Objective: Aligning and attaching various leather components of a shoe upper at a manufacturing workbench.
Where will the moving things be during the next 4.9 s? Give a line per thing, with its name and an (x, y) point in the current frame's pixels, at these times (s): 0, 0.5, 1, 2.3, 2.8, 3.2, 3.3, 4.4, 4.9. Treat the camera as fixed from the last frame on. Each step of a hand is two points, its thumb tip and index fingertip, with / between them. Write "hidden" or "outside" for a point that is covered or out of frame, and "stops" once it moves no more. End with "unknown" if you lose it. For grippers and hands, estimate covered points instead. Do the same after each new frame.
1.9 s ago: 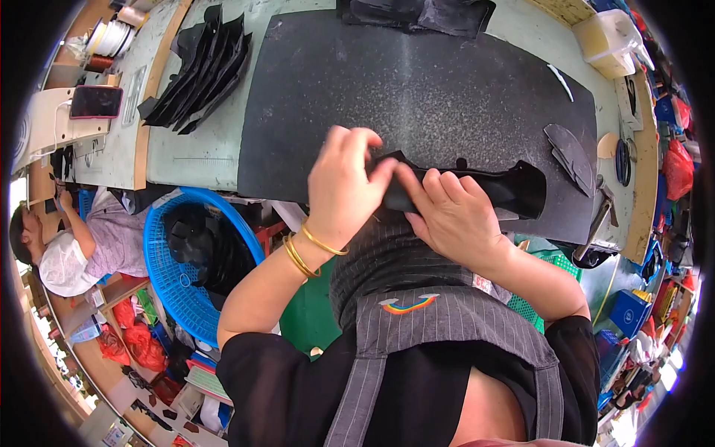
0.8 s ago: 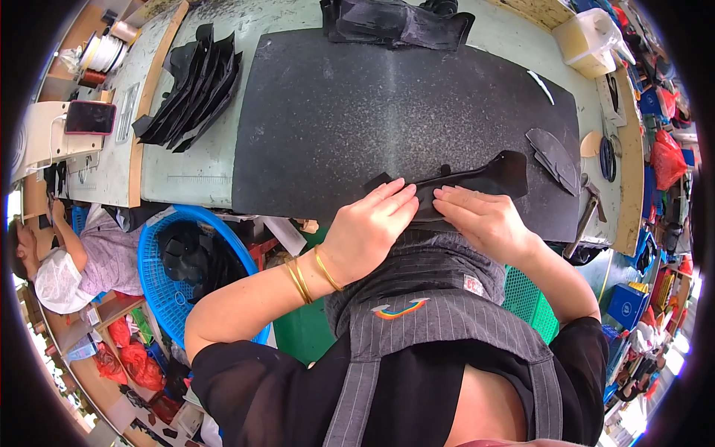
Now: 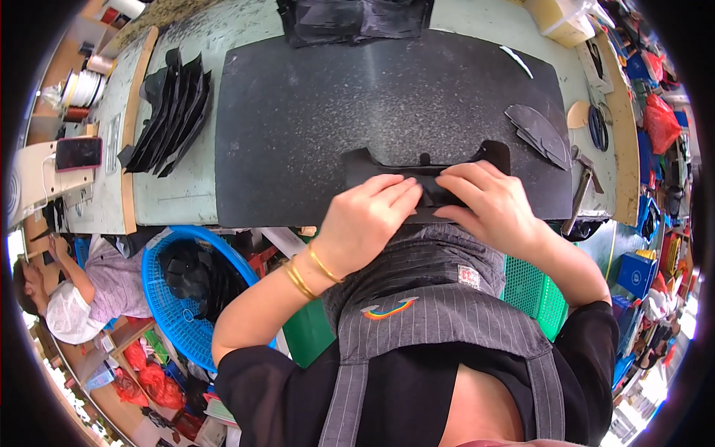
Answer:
left hand: (407, 218)/(410, 192) (410, 201)/(415, 183) (387, 207)/(405, 195) (372, 202)/(384, 197) (371, 241)/(364, 219) (414, 226)/(419, 205) (419, 224)/(425, 207) (413, 224)/(418, 214) (396, 222)/(411, 206)
right hand: (444, 211)/(443, 181) (452, 199)/(445, 184) (437, 222)/(428, 193) (413, 218)/(406, 180) (432, 230)/(398, 197) (440, 223)/(430, 208) (441, 227)/(433, 212) (438, 237)/(431, 208) (432, 231)/(425, 205)

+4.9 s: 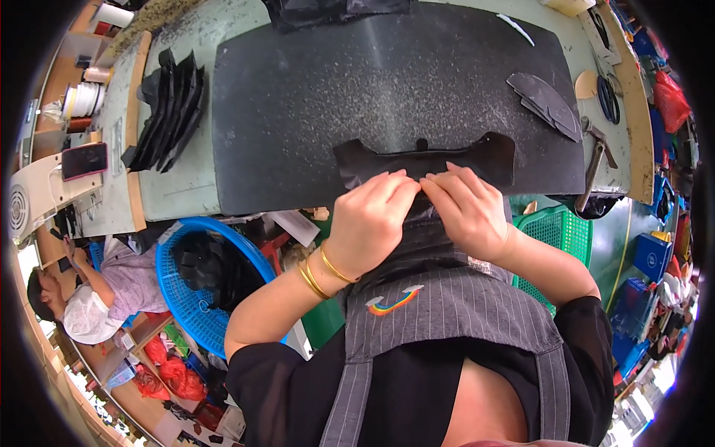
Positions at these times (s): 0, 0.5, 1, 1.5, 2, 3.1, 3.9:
left hand: (398, 201)/(413, 184) (383, 213)/(392, 202) (376, 219)/(380, 209) (386, 217)/(404, 190) (413, 197)/(425, 186) (398, 223)/(394, 175) (424, 193)/(434, 178)
right hand: (436, 210)/(427, 182) (437, 208)/(418, 180) (438, 204)/(402, 173) (444, 208)/(420, 193) (456, 207)/(444, 182) (444, 209)/(416, 182) (500, 208)/(487, 184)

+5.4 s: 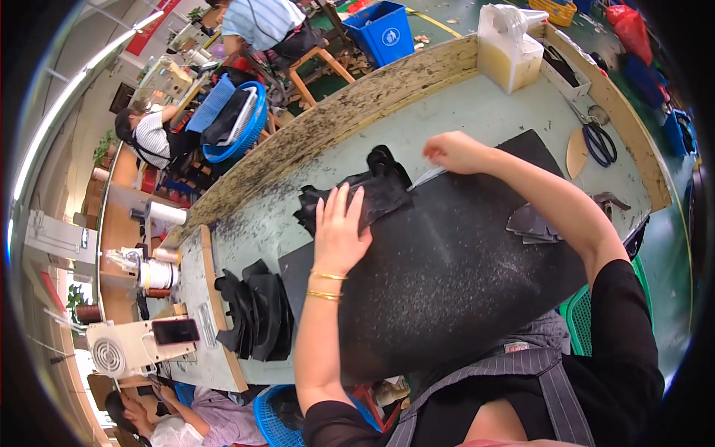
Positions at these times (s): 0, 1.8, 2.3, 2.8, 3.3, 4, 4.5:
black leather shoe upper with lining: (363, 201) (444, 303) stops
gray half-moon reinforcement piece: (532, 220) (536, 220) (611, 227) (480, 334) (450, 304) stops
thin white curved strip: (428, 177) (478, 185) stops
left hand: (363, 229)/(360, 189) (551, 273)/(545, 233) (567, 290)/(555, 249) (442, 346)/(438, 332) (421, 309)/(412, 299) (420, 312)/(415, 307) (434, 327)/(430, 306)
right hand: (435, 157)/(430, 151) (532, 247)/(529, 231) (609, 238)/(614, 225) (485, 333)/(488, 323) (458, 303)/(465, 289) (458, 308)/(465, 285) (455, 298)/(462, 276)

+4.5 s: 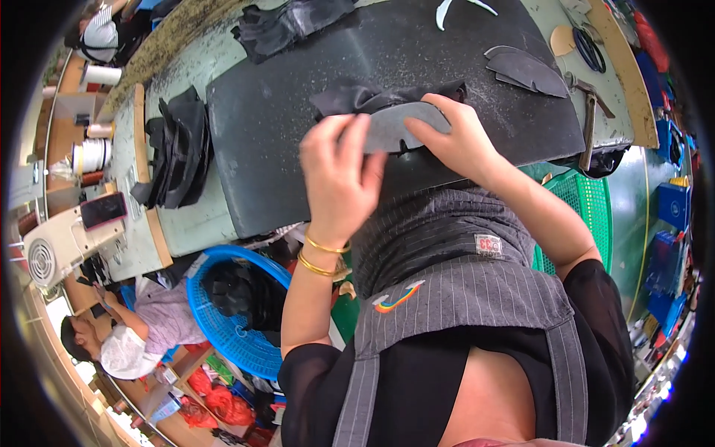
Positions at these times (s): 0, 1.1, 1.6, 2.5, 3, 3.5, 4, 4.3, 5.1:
black leather shoe upper with lining: (387, 98) (424, 139) (423, 139) (431, 137) (442, 134) (466, 95) (421, 111) (428, 122) (398, 117)
gray half-moon reinforcement piece: (400, 125) (424, 162) (414, 160) (434, 162) (438, 162) hidden hidden hidden (410, 148)
left hand: (376, 157)/(371, 121) (420, 187)/(424, 155) (429, 178)/(423, 162) (429, 195)/(440, 174) (440, 196)/(447, 172) (424, 152)/(430, 132) (396, 133)/(389, 114) (411, 133)/(393, 106) (447, 159)/(431, 124)
right hand: (405, 119)/(414, 100) (469, 183)/(453, 164) (464, 186)/(447, 164) (482, 183)/(470, 168) (484, 182)/(480, 162) (513, 130)/(510, 81) (434, 82)/(428, 67) (416, 66)/(423, 63) (453, 9)/(454, 4)

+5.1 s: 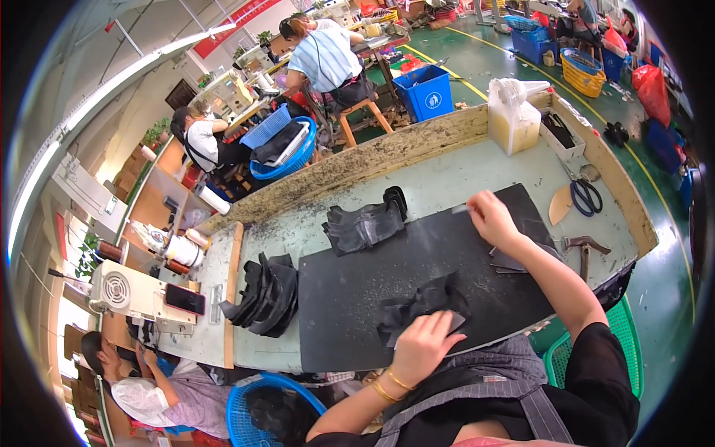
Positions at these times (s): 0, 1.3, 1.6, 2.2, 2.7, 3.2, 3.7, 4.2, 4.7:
black leather shoe upper with lining: (422, 310) (440, 316) (438, 316) (439, 315) (444, 316) (446, 317) (442, 313) (441, 313) (423, 320)
gray half-moon reinforcement piece: (430, 329) (445, 342) (442, 340) (445, 339) (443, 345) (455, 340) (454, 334) (459, 330) (454, 327)
thin white curved strip: (460, 208) (447, 323) (448, 320) (451, 321) (446, 329) (445, 329) (447, 323) (454, 318) (442, 321)
left hand: (455, 335)/(445, 313) (436, 363)/(440, 345) (434, 361)/(437, 342) (432, 362)/(433, 345) (436, 363)/(435, 348) (451, 371)/(440, 352) (472, 370)/(451, 329) (474, 351)/(453, 321) (452, 347)/(447, 330)
right hand: (470, 215)/(471, 210) (447, 327)/(444, 322) (448, 323)/(445, 318) (450, 322)/(448, 318) (443, 332)/(445, 327) (458, 329)/(456, 324) (463, 318)/(468, 314) (466, 314)/(472, 310) (433, 315)/(435, 296)

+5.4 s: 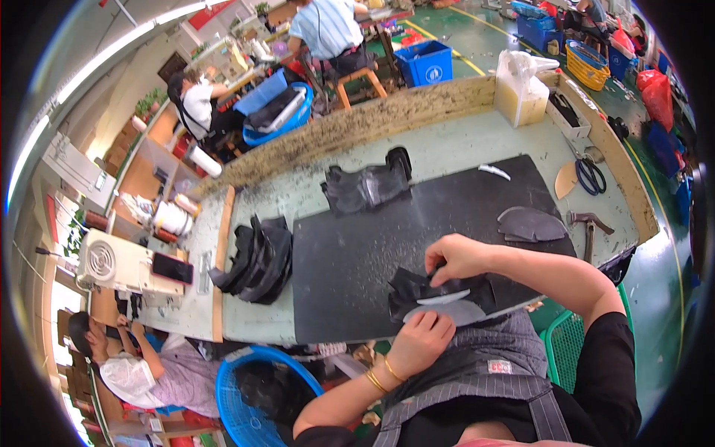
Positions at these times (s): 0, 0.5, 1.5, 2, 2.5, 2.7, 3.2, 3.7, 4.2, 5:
black leather shoe upper with lining: (438, 291) (436, 293) (438, 299) (430, 306) (433, 304) (433, 307) (437, 310) (434, 309) (432, 308) (436, 299)
left hand: (442, 336)/(444, 325) (443, 338)/(445, 327) (417, 306)/(416, 298) (415, 317)/(419, 303) (415, 321)/(425, 310) (422, 332)/(428, 320) (437, 333)/(434, 325) (456, 320)/(455, 302) (458, 319)/(458, 297) (459, 311)/(458, 301)
right hand: (433, 289)/(432, 274) (420, 283)/(423, 275) (457, 303)/(455, 294) (453, 317)/(439, 301) (457, 327)/(439, 312) (452, 330)/(445, 321) (465, 309)/(461, 297) (467, 258)/(476, 282) (459, 284)/(476, 276) (458, 225)/(466, 211)

